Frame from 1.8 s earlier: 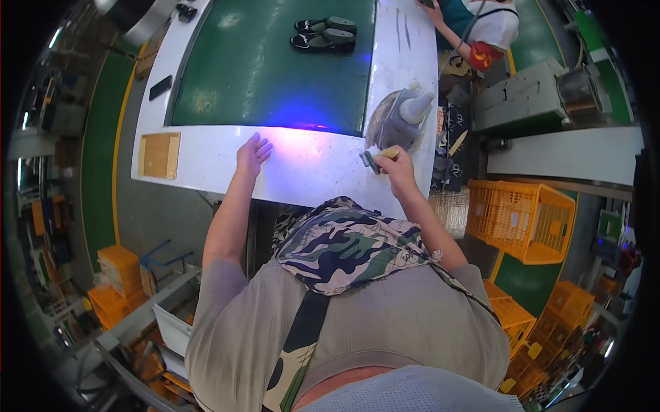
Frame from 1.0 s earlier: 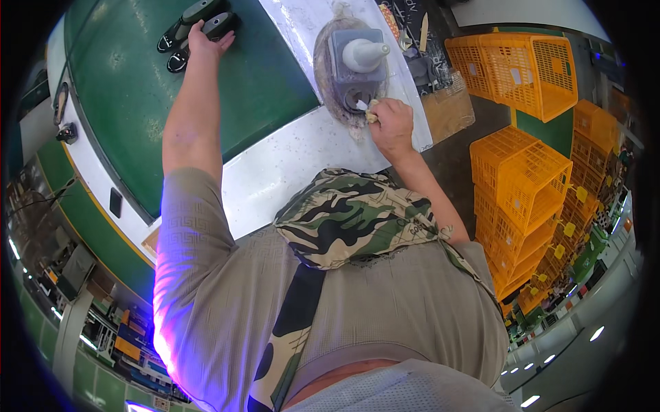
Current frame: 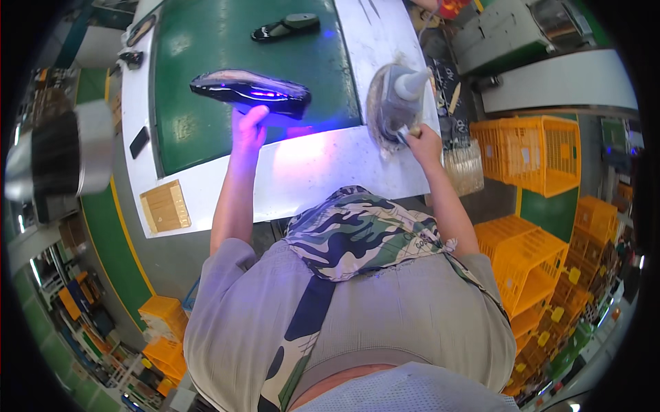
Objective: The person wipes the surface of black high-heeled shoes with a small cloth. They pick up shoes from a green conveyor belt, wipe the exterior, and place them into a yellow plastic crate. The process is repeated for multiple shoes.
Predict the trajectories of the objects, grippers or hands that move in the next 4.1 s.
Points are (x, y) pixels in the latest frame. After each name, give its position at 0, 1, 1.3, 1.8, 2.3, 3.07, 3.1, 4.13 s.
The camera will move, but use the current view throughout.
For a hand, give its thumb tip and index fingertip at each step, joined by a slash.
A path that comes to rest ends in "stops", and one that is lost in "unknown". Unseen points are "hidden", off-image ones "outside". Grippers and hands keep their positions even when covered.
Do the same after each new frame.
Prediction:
small brush wrapped with white cloth: (406, 133) (313, 117) (317, 131) (295, 127) (285, 201) (293, 273) (292, 275) (291, 284)
glossy black shoe on green last: (251, 93) (300, 202) (307, 185) (312, 193) (307, 244) (288, 310) (288, 312) hidden
left hand: (263, 108)/(257, 84) (291, 166)/(284, 149) (305, 169)/(289, 144) (319, 211)/(308, 187) (316, 244)/(311, 221) (288, 306)/(280, 290) (288, 307)/(280, 292) (318, 357)/(317, 354)
right hand: (409, 135)/(415, 134) (315, 121)/(321, 110) (321, 136)/(324, 121) (303, 133)/(307, 119) (291, 201)/(291, 190) (298, 273)/(292, 265) (296, 275)/(292, 267) (292, 284)/(289, 282)

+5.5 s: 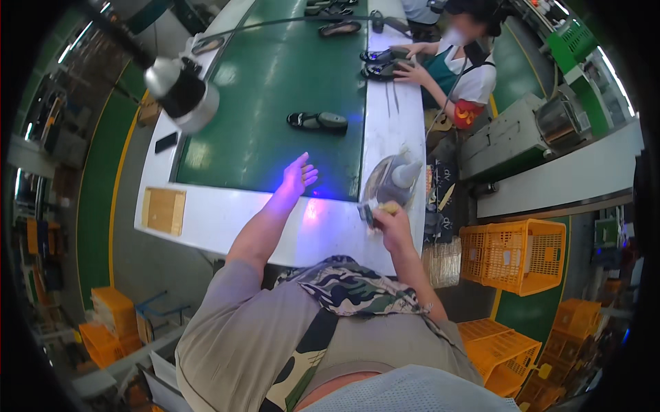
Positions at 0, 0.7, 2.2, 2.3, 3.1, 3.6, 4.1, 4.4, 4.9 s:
small brush wrapped with white cloth: (372, 211) (384, 212) (324, 187) (325, 189) (264, 244) (258, 313) (245, 337) (245, 341) (252, 312)
glossy black shoe on green last: (317, 123) (320, 129) (304, 231) (308, 227) (277, 283) (252, 333) (248, 367) (248, 378) hidden
left hand: (305, 154)/(304, 163) (322, 130)/(323, 131) (305, 219)/(300, 199) (309, 225)/(303, 202) (281, 284)/(279, 265) (245, 330)/(247, 318) (246, 366)/(242, 357) (254, 368)/(247, 365) outside
right hand: (374, 211)/(381, 211) (386, 210)/(393, 212) (324, 189)/(330, 182) (327, 189)/(332, 182) (271, 247)/(270, 236) (263, 314)/(258, 305) (246, 337)/(243, 330) (246, 341)/(244, 338) (251, 313)/(250, 310)

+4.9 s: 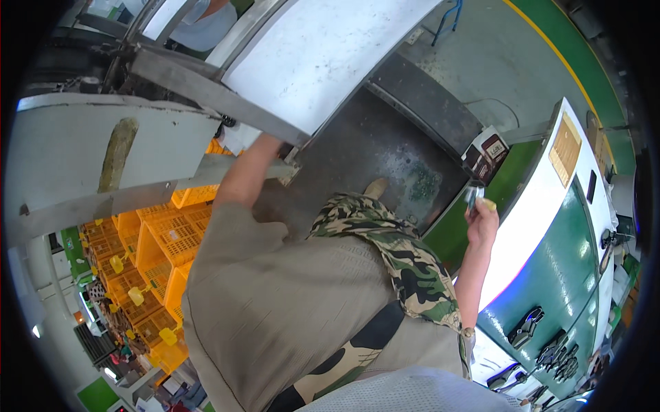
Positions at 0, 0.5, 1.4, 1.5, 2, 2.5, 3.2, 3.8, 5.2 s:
small brush wrapped with white cloth: (477, 199) (490, 226) (480, 345) (477, 353) (471, 372) (475, 379) (477, 383) (515, 361) (544, 335)
glossy black shoe on green last: (522, 325) (522, 325) (522, 325) (522, 325) (522, 325) (521, 316) (547, 336) (546, 332) (528, 357)
left hand: (293, 99)/(292, 102) (327, 124)/(321, 126) (500, 253)/(495, 249) (509, 267)/(502, 262) (520, 323)/(515, 305) (519, 324)/(514, 314) (536, 321)/(537, 324) (532, 315)/(541, 318) (499, 304)/(510, 301)
right hand: (478, 198)/(480, 197) (491, 224)/(489, 226) (479, 348)/(477, 349) (476, 356)/(473, 357) (468, 375)/(466, 376) (474, 382)/(469, 383) (476, 383)/(474, 385) (515, 361)/(511, 366) (540, 336)/(541, 341)

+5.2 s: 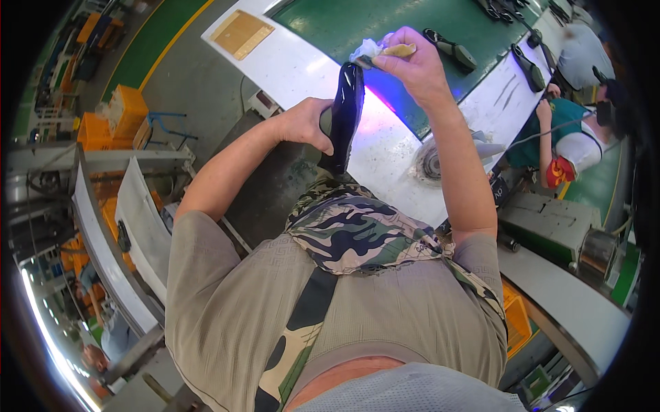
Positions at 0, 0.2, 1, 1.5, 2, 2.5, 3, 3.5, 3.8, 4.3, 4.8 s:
small brush wrapped with white cloth: (374, 54) (351, 69) (284, 150) (248, 163) (221, 186) (277, 152) (371, 134) (441, 140) (449, 142) (451, 128) (468, 121)
glossy black shoe on green last: (343, 116) (325, 135) (191, 192) (149, 236) (149, 261) (168, 282) (172, 278) hidden hidden hidden hidden
glossy black shoe on green last: (450, 49) (450, 49) (450, 49) (450, 49) (450, 49) (450, 49) (450, 49) (450, 49) (450, 49) (434, 58) (404, 33)
left hand: (329, 150)/(340, 124) (323, 159)/(339, 124) (245, 164)/(255, 145) (213, 199)/(212, 182) (209, 222)/(203, 214) (179, 286)/(181, 284) (242, 149)/(242, 147) (395, 69)/(393, 79) (443, 61)/(427, 73) (436, 61)/(435, 63) (403, 53)/(417, 40)
right hand: (376, 61)/(388, 53) (355, 76)/(367, 67) (289, 154)/(294, 142) (250, 166)/(254, 156) (222, 187)/(224, 180) (276, 153)/(281, 147) (375, 131)/(381, 135) (443, 139)/(449, 144) (450, 139)/(456, 147) (452, 127)/(460, 134) (468, 121)/(476, 127)

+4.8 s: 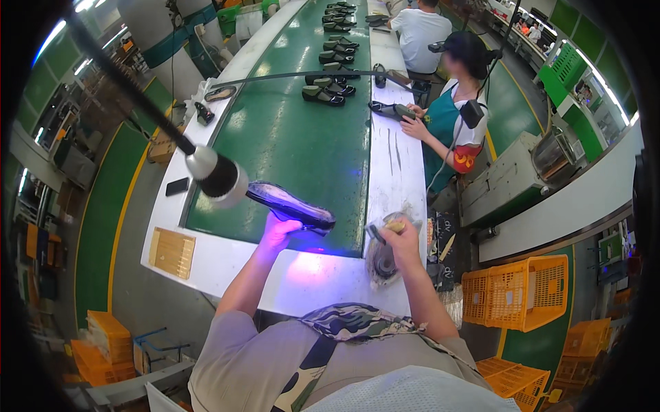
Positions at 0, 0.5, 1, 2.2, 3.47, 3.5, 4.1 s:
small brush wrapped with white cloth: (381, 231) (334, 218) (316, 238) (336, 236) (322, 283) (322, 286) (286, 317)
glossy black shoe on green last: (291, 207) (294, 281) (300, 299) (319, 267) (305, 303) (305, 306) (260, 349)
left hand: (301, 225)/(302, 199) (298, 258)/(291, 239) (298, 272)/(292, 256) (312, 262)/(309, 241) (296, 292)/(302, 281) (294, 293)/(300, 283) (250, 339)/(253, 324)
right hand: (381, 230)/(389, 228) (335, 220)/(344, 214) (320, 240)/(326, 233) (337, 237)/(344, 229) (326, 287)/(330, 275) (327, 289)/(330, 278) (291, 318)/(292, 309)

